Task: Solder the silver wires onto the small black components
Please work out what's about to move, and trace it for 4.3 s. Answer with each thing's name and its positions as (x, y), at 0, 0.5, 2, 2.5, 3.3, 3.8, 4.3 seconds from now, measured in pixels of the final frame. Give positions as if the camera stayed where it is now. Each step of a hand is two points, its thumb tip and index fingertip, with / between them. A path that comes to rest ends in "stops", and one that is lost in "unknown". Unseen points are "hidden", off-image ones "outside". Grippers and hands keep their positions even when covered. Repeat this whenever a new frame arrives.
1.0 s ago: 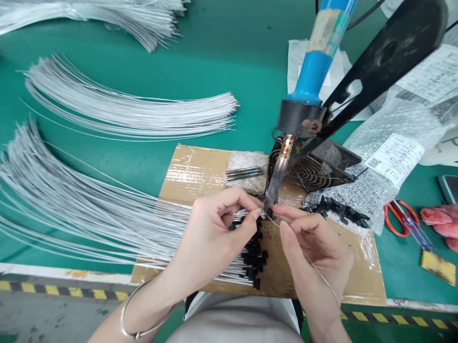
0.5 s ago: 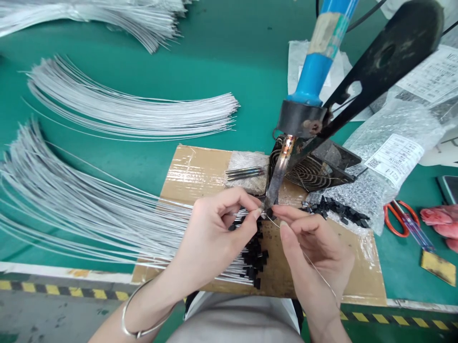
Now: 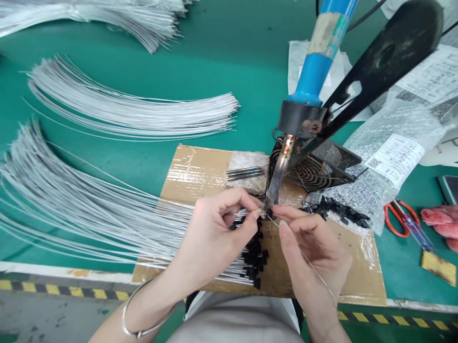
thin solder wire: (308, 261) (306, 264) (305, 264) (305, 265) (348, 256) hidden hidden
pair of silver wires: (132, 212) (132, 212) (133, 213) (132, 213) (119, 208) hidden hidden
small black component: (268, 212) (268, 213) (268, 213) (269, 213) (253, 214) hidden hidden
left hand: (214, 208)/(217, 218) (214, 209)/(217, 218) (214, 211)/(216, 220) (214, 210)/(217, 219) (185, 222)/(195, 226) (158, 221)/(157, 213) unknown
right hand: (237, 222)/(240, 238) (236, 224)/(240, 239) (234, 224)/(237, 236) (233, 225)/(235, 237) (282, 219)/(284, 231) (257, 227)/(255, 237) (260, 238)/(258, 248)

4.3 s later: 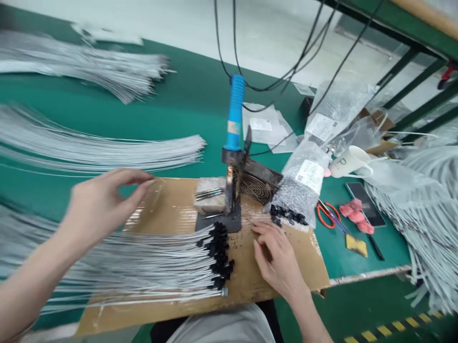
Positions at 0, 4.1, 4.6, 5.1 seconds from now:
pair of silver wires: hidden hidden (81, 228) (87, 240)

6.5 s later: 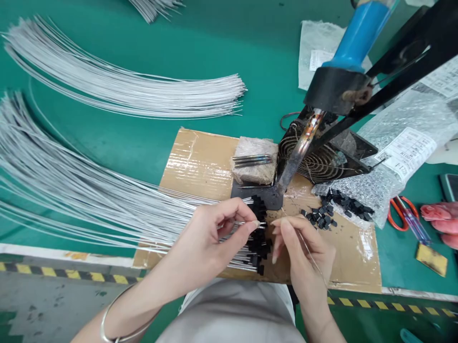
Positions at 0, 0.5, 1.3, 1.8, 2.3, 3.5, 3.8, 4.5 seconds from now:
thin solder wire: (309, 252) (297, 254) (300, 252) (301, 252) (302, 250) (302, 257) (303, 253) (304, 251)
right hand: (240, 219)/(230, 223) (226, 224)/(219, 220) (227, 224)/(221, 228) (226, 225)/(221, 231) (227, 223)/(221, 226) (225, 225)/(221, 226) (231, 221)/(222, 220) (231, 222)/(225, 225)

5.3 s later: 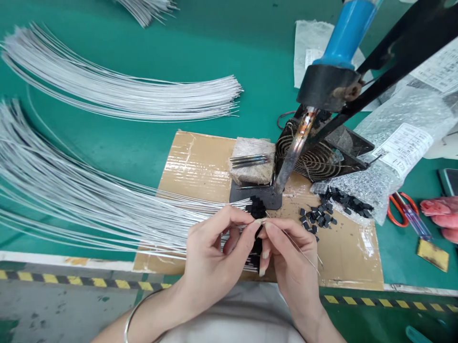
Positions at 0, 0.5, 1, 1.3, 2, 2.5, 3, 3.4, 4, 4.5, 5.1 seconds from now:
thin solder wire: (299, 250) (300, 240) (301, 250) (307, 249) (342, 281) (345, 269) (320, 250) (310, 249) (306, 241) (306, 251) (310, 240)
pair of silver wires: (125, 198) (126, 199) (128, 196) (129, 197) (133, 207) (134, 206) (132, 204) (135, 203) (137, 193) (140, 182) (143, 175)
small black component: hidden hidden hidden hidden (317, 234) (309, 231) (281, 224) (272, 226) (274, 222) (271, 207) (272, 199)
left hand: (209, 220)/(211, 230) (210, 223)/(211, 232) (212, 220)/(214, 229) (211, 217)/(213, 225) (212, 218)/(216, 224) (212, 220)/(217, 227) (213, 218)/(216, 226) (219, 219)/(223, 231) (220, 216)/(223, 227) (219, 201)/(220, 211) (219, 192)/(221, 200)
right hand: (225, 222)/(220, 223) (227, 223)/(224, 229) (226, 222)/(222, 223) (240, 222)/(227, 219) (274, 236)/(274, 235) (269, 226)/(267, 225) (242, 217)/(239, 214) (233, 219)/(229, 216) (260, 219)/(239, 204) (248, 221)/(248, 234) (246, 210)/(254, 227)

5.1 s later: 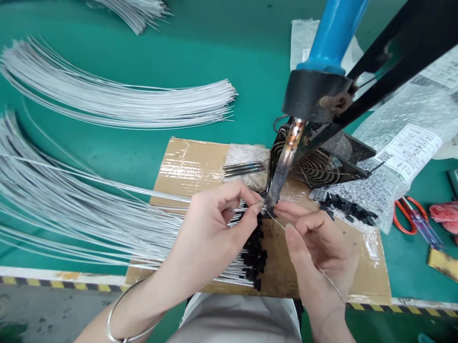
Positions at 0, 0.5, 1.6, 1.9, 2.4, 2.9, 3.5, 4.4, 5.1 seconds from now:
thin solder wire: (311, 259) (313, 264) (310, 265) (310, 267) (310, 267) (308, 267) (309, 267) (307, 268) (305, 265)
left hand: (213, 203)/(215, 212) (215, 202)/(218, 213) (213, 204)/(217, 216) (213, 206)/(217, 216) (213, 205)/(218, 216) (213, 206)/(218, 217) (214, 206)/(217, 218) stops
right hand: (242, 222)/(250, 242) (244, 223)/(252, 242) (242, 224)/(248, 243) (241, 227)/(248, 244) (240, 226)/(247, 243) (240, 225)/(247, 244) (239, 227)/(245, 242) (238, 228)/(245, 244) (235, 228)/(241, 241)

